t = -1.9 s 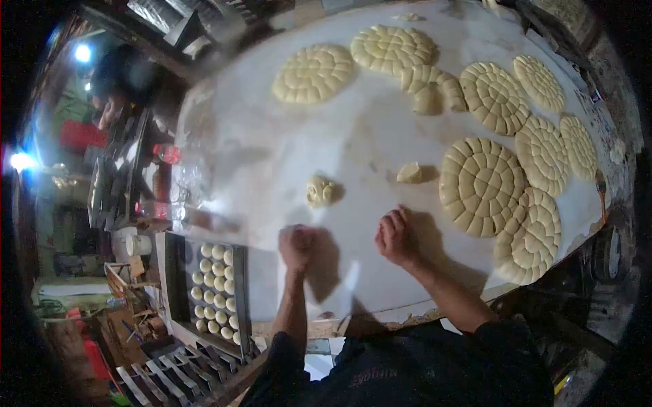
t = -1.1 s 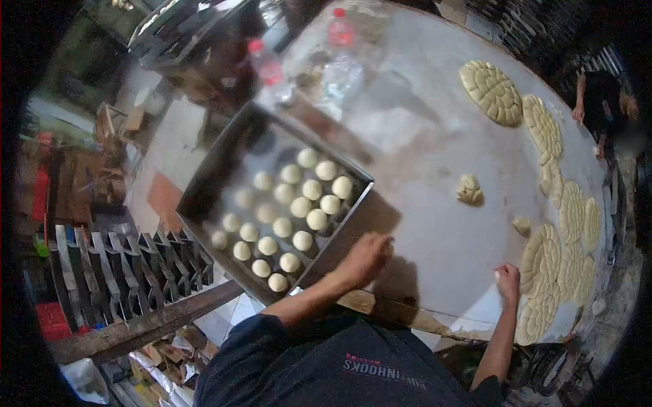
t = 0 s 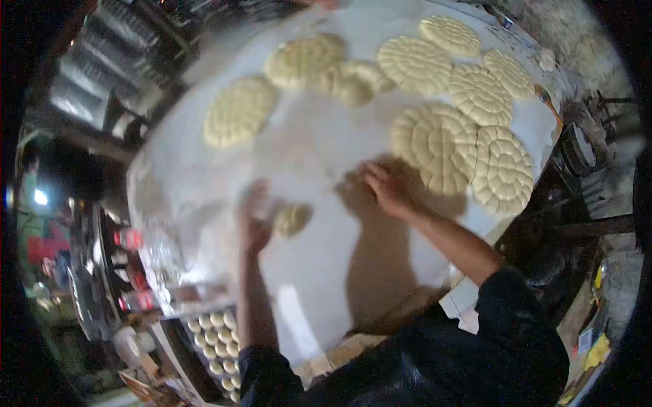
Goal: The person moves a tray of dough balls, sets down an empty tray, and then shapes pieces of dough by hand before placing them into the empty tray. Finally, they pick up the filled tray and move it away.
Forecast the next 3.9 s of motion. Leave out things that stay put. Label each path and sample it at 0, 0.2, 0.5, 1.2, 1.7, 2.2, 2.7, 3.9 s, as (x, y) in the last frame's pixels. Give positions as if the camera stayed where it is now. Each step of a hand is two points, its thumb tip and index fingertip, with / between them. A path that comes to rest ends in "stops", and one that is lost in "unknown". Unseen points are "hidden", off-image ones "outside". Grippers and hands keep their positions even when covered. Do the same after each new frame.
dough piece: (365, 177) (423, 216) (437, 207) (418, 277) hidden hidden hidden (255, 386)
dough piece: (354, 92) (354, 92) (350, 81) (308, 352) (296, 328) (297, 327) hidden hidden
left hand: (276, 203)/(266, 185) (357, 124)/(349, 117) (360, 82)/(351, 86) (315, 355)/(303, 351) (306, 327)/(294, 324) (301, 321)/(292, 318) (294, 314)/(289, 311) (192, 397)/(174, 389)
right hand: (368, 178)/(366, 171) (430, 208)/(426, 202) (441, 198)/(441, 191) (407, 283)/(413, 269) (409, 291)/(413, 285) (397, 259)/(399, 254) (375, 234)/(376, 229) (247, 391)/(241, 388)

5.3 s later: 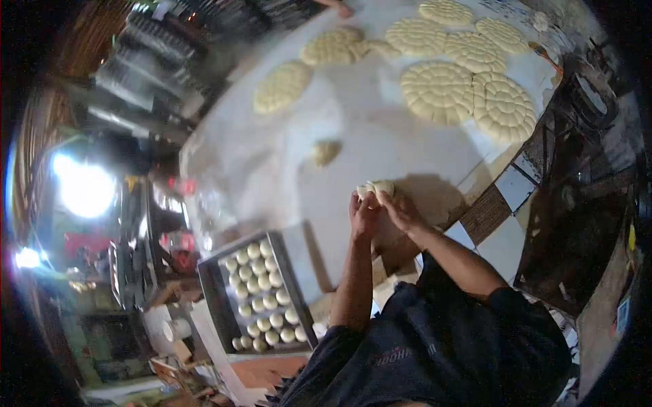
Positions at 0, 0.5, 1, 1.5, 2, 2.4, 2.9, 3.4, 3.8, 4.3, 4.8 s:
dough piece: (364, 191) (327, 264) (370, 226) (359, 225) (357, 241) (248, 342) (220, 342) hidden hidden hidden hidden
dough piece: (384, 188) (421, 181) (421, 196) (417, 164) (411, 181) (312, 264) (261, 325) hidden hidden hidden hidden
dough piece: hidden hidden hidden hidden hidden hidden hidden hidden (353, 47) (366, 121) (391, 185)
left hand: (365, 191)/(362, 183) (333, 258)/(321, 248) (376, 217)/(363, 210) (359, 215)/(357, 212) (356, 236)/(353, 224) (251, 336)/(241, 331) (224, 343)/(210, 338) (378, 100)/(372, 94) (361, 41)/(356, 45) (360, 118)/(359, 122) (391, 186)/(388, 181)
right hand: (384, 188)/(390, 183) (425, 170)/(427, 170) (415, 193)/(413, 185) (410, 166)/(409, 161) (404, 176)/(403, 173) (307, 263)/(309, 259) (261, 327)/(253, 323) (454, 140)/(455, 139) (459, 126)/(461, 124) (457, 132)/(459, 129) (394, 169)/(394, 164)

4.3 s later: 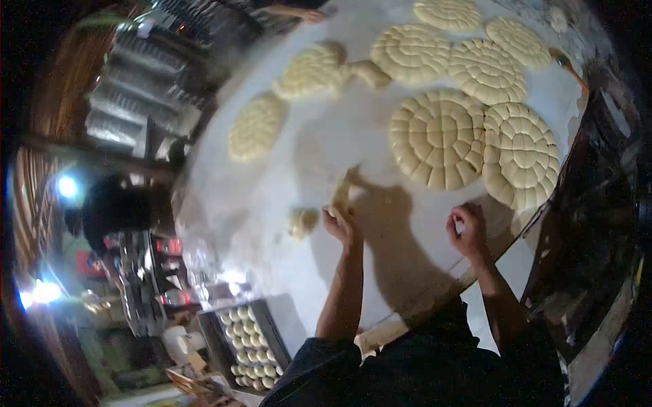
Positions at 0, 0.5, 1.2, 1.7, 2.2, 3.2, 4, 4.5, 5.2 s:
dough piece: (341, 198) (363, 287) (434, 207) (442, 226) (398, 253) (388, 251) (391, 276) (274, 342) (402, 268)
dough piece: hidden hidden (336, 76) (342, 159) (318, 324) (303, 308) (321, 341) (263, 356) (287, 323)
left hand: (332, 198)/(333, 199) (363, 291)/(360, 283) (335, 68)/(334, 74) (336, 156)/(336, 163) (321, 325)/(311, 317) (306, 298)/(300, 298) (324, 336)/(322, 331) (270, 354)/(266, 344) (305, 241)/(282, 230)
right hand: (453, 215)/(455, 213) (366, 273)/(370, 258) (444, 216)/(443, 203) (442, 225)/(450, 207) (396, 253)/(399, 248) (379, 252)/(378, 246) (378, 274)/(379, 271) (266, 341)/(274, 338) (387, 265)/(398, 263)

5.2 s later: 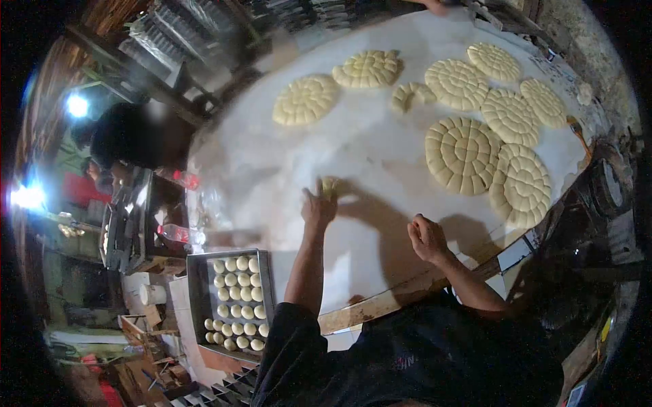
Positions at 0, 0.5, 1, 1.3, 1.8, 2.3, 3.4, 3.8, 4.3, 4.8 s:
dough piece: (419, 232) (416, 222) (413, 217) (420, 253) (209, 327) hidden hidden hidden hidden hidden
dough piece: (290, 270) (320, 243) (309, 258) (326, 315) (204, 327) hidden hidden hidden hidden hidden
dough piece: hidden hidden hidden hidden hidden hidden (363, 209) (312, 281) (303, 263) (307, 257)
dough piece: hidden hidden hidden hidden hidden hidden (375, 226) (348, 266) (425, 235) (417, 209)
left hand: (337, 193)/(318, 179) (325, 243)/(318, 236) (317, 251)/(315, 247) (332, 310)/(330, 299) (214, 325)/(203, 316) (225, 247)/(214, 233) (370, 199)/(366, 199) (317, 275)/(315, 274) (321, 264)/(310, 249) (318, 246)/(314, 246)
right hand: (408, 225)/(416, 228) (409, 224)/(413, 218) (401, 212)/(404, 209) (412, 250)/(413, 248) (210, 330)/(204, 324) (331, 229)/(330, 227) (456, 202)/(458, 202) (346, 267)/(360, 254) (415, 232)/(421, 226) (409, 212)/(409, 208)

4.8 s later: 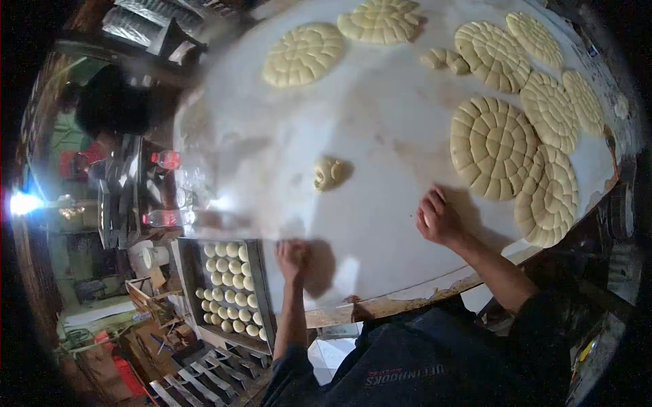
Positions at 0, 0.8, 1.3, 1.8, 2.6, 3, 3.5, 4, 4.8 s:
dough piece: (296, 255) (322, 287) (209, 288) hidden hidden hidden hidden hidden hidden
dough piece: (428, 216) (390, 248) (200, 303) hidden hidden hidden hidden hidden hidden
dough piece: hidden hidden hidden hidden (426, 77) (315, 251) (293, 288) (347, 260) (296, 260)
dough piece: hidden hidden hidden hidden (448, 66) (326, 262) (369, 281) (398, 266) (422, 211)
left hand: (309, 243)/(305, 241) (321, 284)/(319, 270) (210, 287)/(201, 279) (224, 231)/(214, 219) (431, 82)/(424, 78) (330, 254)/(325, 245) (289, 293)/(287, 291) (351, 261)/(338, 253) (297, 252)/(293, 249)
right hand: (418, 217)/(420, 213) (381, 239)/(384, 235) (202, 304)/(194, 298) (314, 237)/(316, 235) (488, 210)/(494, 207) (430, 250)/(432, 248) (372, 279)/(381, 270) (393, 261)/(399, 259) (410, 201)/(410, 198)

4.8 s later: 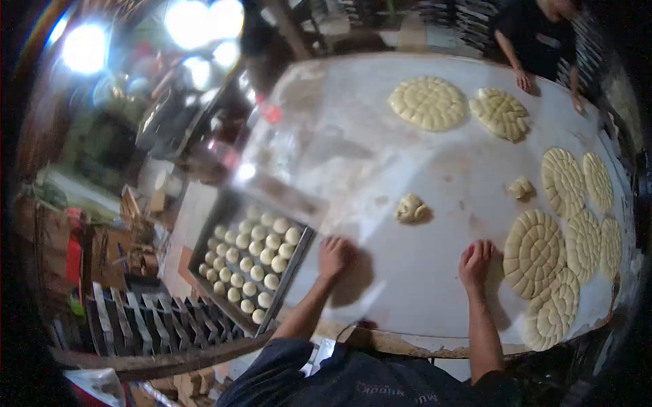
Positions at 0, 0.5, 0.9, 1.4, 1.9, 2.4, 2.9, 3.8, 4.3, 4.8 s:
dough piece: (340, 254) (260, 245) (224, 219) hidden hidden hidden (225, 218) stops
dough piece: (472, 261) (438, 294) (218, 225) hidden hidden hidden hidden hidden hidden hidden
dough piece: (521, 188) (521, 188) (521, 188) (521, 188) (528, 172) (388, 271) (307, 295) (363, 262) (354, 249) (271, 255)
dough piece: hidden hidden hidden hidden hidden (406, 273) (409, 303) (472, 283) (475, 259) (431, 309)
left hand: (353, 247)/(350, 242) (251, 252)/(249, 238) (213, 222)/(205, 209) (393, 180)/(397, 155) (531, 173)/(525, 156) (387, 260)/(388, 259) (313, 294)/(313, 288) (375, 262)/(371, 257) (366, 248)/(365, 244) (271, 258)/(275, 248)
right hand: (467, 249)/(468, 248) (431, 277)/(430, 284) (220, 231)/(219, 220) (438, 257)/(441, 258) (508, 281)/(511, 281) (435, 290)/(441, 286) (409, 298)/(419, 293) (466, 273)/(468, 272) (472, 247)/(476, 244) (426, 290)/(427, 295)

